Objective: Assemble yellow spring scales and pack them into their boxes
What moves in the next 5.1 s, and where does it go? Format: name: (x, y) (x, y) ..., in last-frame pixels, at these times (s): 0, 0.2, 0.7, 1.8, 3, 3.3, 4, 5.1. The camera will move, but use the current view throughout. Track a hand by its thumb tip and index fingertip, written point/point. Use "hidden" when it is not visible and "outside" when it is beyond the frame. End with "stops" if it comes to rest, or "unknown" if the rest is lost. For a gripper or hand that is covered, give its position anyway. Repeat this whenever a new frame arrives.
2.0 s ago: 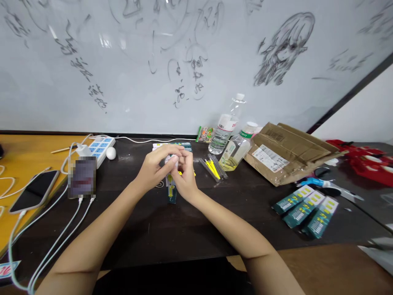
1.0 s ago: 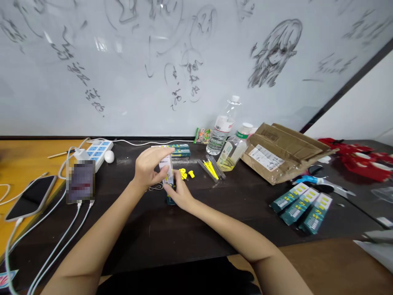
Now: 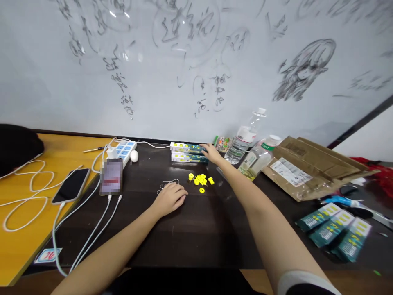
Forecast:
green and white spring scale box: (189, 147) (188, 150) (193, 143) (180, 171) (194, 147) stops
yellow scale rod with spring: hidden hidden hidden hidden hidden hidden (230, 175) (198, 208)
left hand: (185, 196)/(188, 196) (185, 197)/(189, 196) (184, 195)/(187, 194) (179, 187)/(174, 170) (189, 200)/(191, 203) (196, 207)/(195, 209) (190, 199)/(191, 203) (196, 205)/(202, 198)
right hand: (202, 151)/(199, 146) (201, 151)/(198, 147) (203, 154)/(203, 148) (185, 197)/(187, 181) (215, 176)/(213, 175) (234, 177)/(234, 174) (235, 179)/(236, 180) (199, 211)/(201, 210)

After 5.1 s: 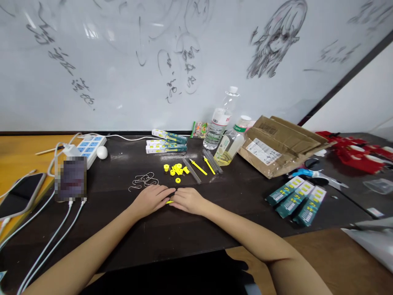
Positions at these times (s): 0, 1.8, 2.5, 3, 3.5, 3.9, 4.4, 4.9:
yellow scale rod with spring: (170, 202) (149, 173) (170, 189) (170, 190) (169, 192) (166, 194) (170, 192) (170, 194)
yellow ring nut: (178, 180) (178, 180) (178, 183) (176, 188) (174, 190) (174, 193) (177, 190) (175, 194)
left hand: (168, 199)/(174, 191) (149, 177)/(151, 173) (166, 191)/(169, 189) (166, 192)/(167, 191) (166, 194)/(171, 193) (167, 196)/(169, 190) (165, 193)/(167, 194) (169, 197)/(171, 196)
right hand: (171, 205)/(174, 203) (188, 177)/(186, 174) (177, 186)/(178, 184) (177, 192)/(176, 190) (175, 195)/(172, 189) (173, 197)/(170, 194) (177, 194)/(177, 189) (171, 199)/(174, 195)

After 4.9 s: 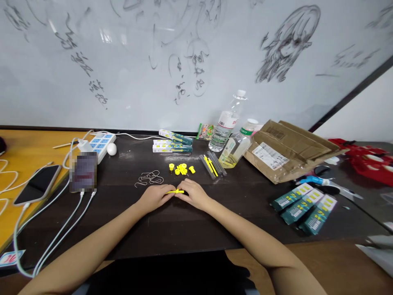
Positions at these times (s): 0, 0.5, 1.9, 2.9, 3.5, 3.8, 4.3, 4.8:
yellow scale rod with spring: (174, 192) (174, 194) (165, 189) (164, 190) (174, 206) (168, 200) (160, 190) (164, 193)
yellow ring nut: (179, 192) (168, 194) hidden hidden hidden hidden (158, 196) (162, 198)
metal hook: hidden hidden hidden hidden (138, 186) (136, 183) (182, 180) (181, 186)
left hand: (173, 195)/(175, 193) (175, 197)/(177, 192) (169, 191)/(170, 191) (168, 191)/(170, 192) (172, 207)/(176, 207) (175, 210)/(177, 208) (169, 178)/(171, 179) (174, 179)/(173, 181)
right hand: (175, 197)/(178, 193) (178, 195)/(178, 196) (187, 181)/(186, 184) (187, 181)/(186, 185) (144, 187)/(144, 185) (142, 188)/(143, 186) (185, 190)/(186, 187) (186, 192)/(187, 186)

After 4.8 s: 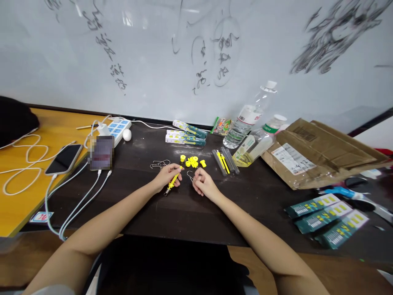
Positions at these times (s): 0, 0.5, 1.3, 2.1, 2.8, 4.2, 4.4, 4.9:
yellow scale rod with spring: (173, 181) (173, 186) (174, 179) (184, 179) (185, 181) (183, 184) stops
metal hook: (190, 176) (188, 178) (190, 178) (188, 184) (188, 186) (187, 186) (187, 185) hidden
left hand: (184, 169)/(183, 171) (188, 177)/(185, 178) (183, 169)/(183, 175) (187, 179)/(184, 186) (189, 184)/(185, 186) (188, 188)/(182, 192) stops
right hand: (195, 183)/(197, 178) (189, 180)/(190, 179) (190, 178)/(190, 176) (189, 178)/(193, 179) (187, 180)/(193, 181) (188, 185)/(188, 188) stops

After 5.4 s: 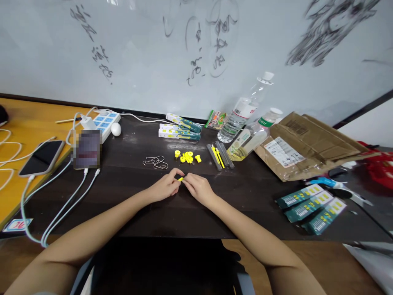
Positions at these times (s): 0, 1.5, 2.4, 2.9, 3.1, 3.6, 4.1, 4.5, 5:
yellow scale rod with spring: (180, 179) (175, 181) (182, 167) (176, 175) (173, 173) (168, 172) (182, 174) stops
yellow ring nut: hidden hidden (175, 163) (175, 177) (173, 185) (166, 182) hidden hidden hidden
metal hook: hidden (186, 184) (191, 174) (179, 192) (181, 189) (166, 190) (164, 194) (163, 197) hidden
left hand: (180, 182)/(184, 178) (180, 183)/(178, 182) (174, 163)/(170, 162) (176, 166)/(174, 165) (175, 165)/(174, 164) (171, 159)/(171, 160) (182, 175)/(184, 173) (183, 178)/(182, 177) (183, 178)/(185, 179)
right hand: (184, 181)/(185, 187) (189, 177)/(189, 183) (193, 166)/(195, 173) (183, 181)/(184, 184) (183, 181)/(185, 185) (183, 181)/(184, 185) (185, 178)/(184, 177) (187, 174)/(187, 174) (192, 169)/(189, 168)

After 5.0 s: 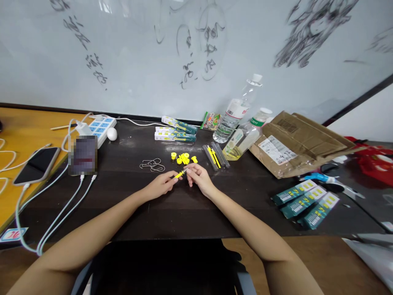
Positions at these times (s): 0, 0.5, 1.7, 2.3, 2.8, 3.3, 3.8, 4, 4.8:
left hand: (179, 180)/(181, 181) (180, 182)/(182, 183) (180, 181)/(184, 183) (182, 186)/(180, 189) (181, 182)/(181, 184) (180, 180)/(180, 180) (178, 178)/(181, 177) (179, 178)/(180, 177) (175, 173)/(176, 174)
right hand: (187, 170)/(185, 170) (183, 177)/(183, 174) (197, 169)/(201, 167) (187, 180)/(186, 177) (185, 180)/(189, 178) (193, 171)/(197, 171) (193, 168)/(197, 169) (189, 166)/(188, 166) (183, 162)/(181, 160)

